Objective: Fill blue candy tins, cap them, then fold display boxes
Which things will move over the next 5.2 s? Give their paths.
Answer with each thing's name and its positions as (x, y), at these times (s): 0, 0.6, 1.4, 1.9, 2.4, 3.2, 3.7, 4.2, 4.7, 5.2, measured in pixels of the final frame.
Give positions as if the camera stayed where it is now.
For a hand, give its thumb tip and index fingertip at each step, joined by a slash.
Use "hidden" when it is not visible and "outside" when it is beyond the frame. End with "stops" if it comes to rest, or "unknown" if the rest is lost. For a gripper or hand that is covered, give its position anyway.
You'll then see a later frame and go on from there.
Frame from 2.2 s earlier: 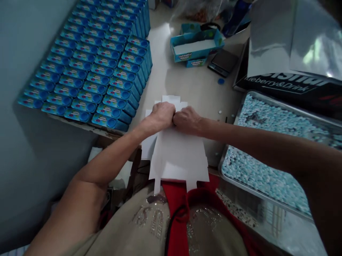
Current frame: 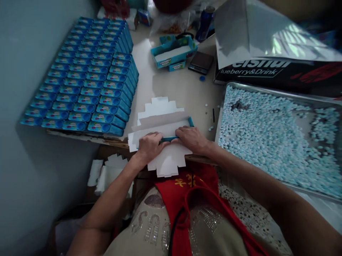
blue and white cardboard display box: (162, 132) (181, 129) (158, 124) (159, 119) (166, 121) (163, 125) (163, 125) (176, 137) (177, 141) (179, 145)
left hand: (168, 141)/(161, 141) (160, 130)/(162, 136) (155, 129)/(151, 135) (154, 131)/(156, 132) (162, 125)/(159, 126) (162, 135)/(155, 138) (160, 114)/(153, 108) (161, 117)/(160, 109) (165, 120)/(170, 120) (171, 125)/(167, 119)
right hand: (173, 138)/(178, 137) (191, 126)/(176, 124) (166, 127)/(170, 130) (172, 128)/(170, 133) (170, 130)/(169, 128) (171, 135)/(170, 135) (182, 118)/(174, 115) (183, 121)/(180, 110) (183, 121)/(177, 123) (185, 127)/(181, 117)

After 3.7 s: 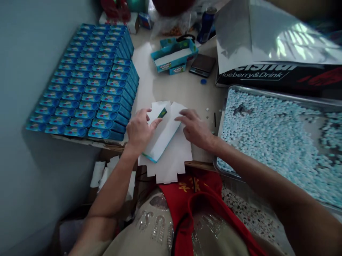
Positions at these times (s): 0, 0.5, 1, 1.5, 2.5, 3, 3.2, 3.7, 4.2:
blue and white cardboard display box: (162, 132) (176, 144) (177, 150) (178, 155) (178, 158) (170, 129) (174, 52) (178, 35) (178, 35)
blue and white cardboard display box: (172, 155) (172, 155) (172, 155) (172, 155) (172, 155) (172, 155) (172, 155) (159, 138) (166, 150)
left hand: (159, 120)/(152, 114) (161, 123)/(159, 114) (164, 127)/(170, 126) (171, 132)/(167, 126) (166, 131)/(166, 132) (158, 124)/(155, 117) (150, 125)/(144, 115) (153, 108)/(153, 105) (153, 123)/(152, 115)
right hand: (182, 124)/(173, 121) (183, 127)/(180, 115) (182, 127)/(177, 128) (185, 133)/(181, 122) (172, 129)/(172, 130) (183, 104)/(182, 105) (197, 39)/(198, 46) (175, 82)/(180, 77) (183, 121)/(185, 117)

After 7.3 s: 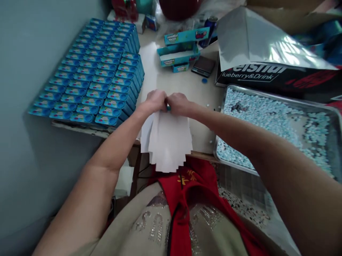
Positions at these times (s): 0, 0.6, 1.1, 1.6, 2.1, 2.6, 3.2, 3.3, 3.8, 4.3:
blue and white cardboard display box: (170, 137) (167, 128) (162, 127) (162, 125) (163, 130) (181, 133) (166, 120) (167, 120) (167, 121) (174, 133)
left hand: (166, 111)/(167, 106) (163, 136)/(159, 125) (164, 132)/(161, 139) (170, 140)/(164, 136) (168, 145)/(164, 143) (163, 130)/(162, 134) (161, 125)/(158, 130) (162, 122)/(159, 126) (162, 133)/(157, 133) (171, 144)/(167, 136)

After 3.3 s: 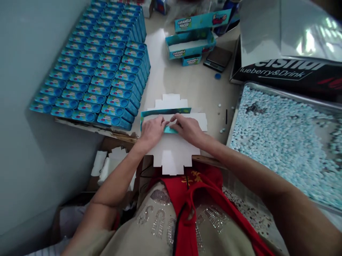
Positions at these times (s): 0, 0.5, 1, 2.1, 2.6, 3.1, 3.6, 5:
blue and white cardboard display box: (172, 119) (172, 120) (182, 133) (184, 137) (187, 138) (184, 140) (184, 140) (184, 147)
left hand: (167, 121)/(163, 125) (167, 134)/(161, 132) (177, 147)/(172, 138) (171, 117)/(168, 120) (171, 115)/(169, 118) (167, 115)/(165, 116) (170, 112)/(170, 109) (175, 124)/(177, 119)
right hand: (173, 126)/(170, 124) (175, 131)/(174, 132) (193, 134)/(188, 138) (189, 123)/(186, 125) (192, 121)/(187, 124) (188, 120)/(183, 124) (189, 124)/(183, 117) (184, 122)/(183, 120)

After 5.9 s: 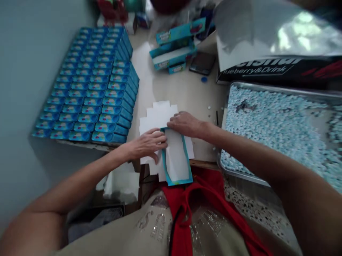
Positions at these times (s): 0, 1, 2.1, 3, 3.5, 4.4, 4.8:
blue and white cardboard display box: (176, 155) (173, 29) (185, 35) stops
blue and white cardboard display box: (155, 124) (155, 124) (172, 145) (173, 142) (174, 146) (167, 143) (160, 128)
left hand: (163, 161)/(164, 151) (158, 118)/(153, 104) (157, 124)/(155, 116) (159, 109)/(153, 104) (158, 117)/(161, 114) (159, 124)/(157, 116) (168, 143)/(167, 145)
right hand: (171, 127)/(171, 129) (197, 10)/(202, 2) (184, 120)/(183, 121) (176, 117)/(170, 104) (177, 119)/(168, 111) (170, 115)/(172, 113) (188, 122)/(195, 128)

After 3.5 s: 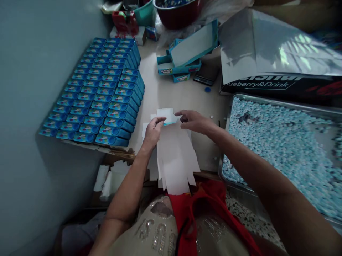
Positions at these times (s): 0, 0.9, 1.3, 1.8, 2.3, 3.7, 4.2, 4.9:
blue and white cardboard display box: (176, 151) (169, 148) (163, 133) (164, 130) (163, 135) (170, 128) (168, 131) (168, 137)
left hand: (163, 122)/(165, 120) (163, 129)/(161, 121) (170, 148)/(170, 151) (167, 140)/(164, 139) (168, 146)/(162, 147) (161, 133)/(158, 136) (160, 141)/(155, 142) (164, 145)/(159, 140)
right hand: (180, 126)/(173, 117) (174, 121)/(177, 119) (192, 129)/(198, 136) (180, 143)/(178, 143) (173, 144)/(178, 141) (169, 142)/(168, 139) (162, 142)/(167, 139) (177, 146)/(176, 146)

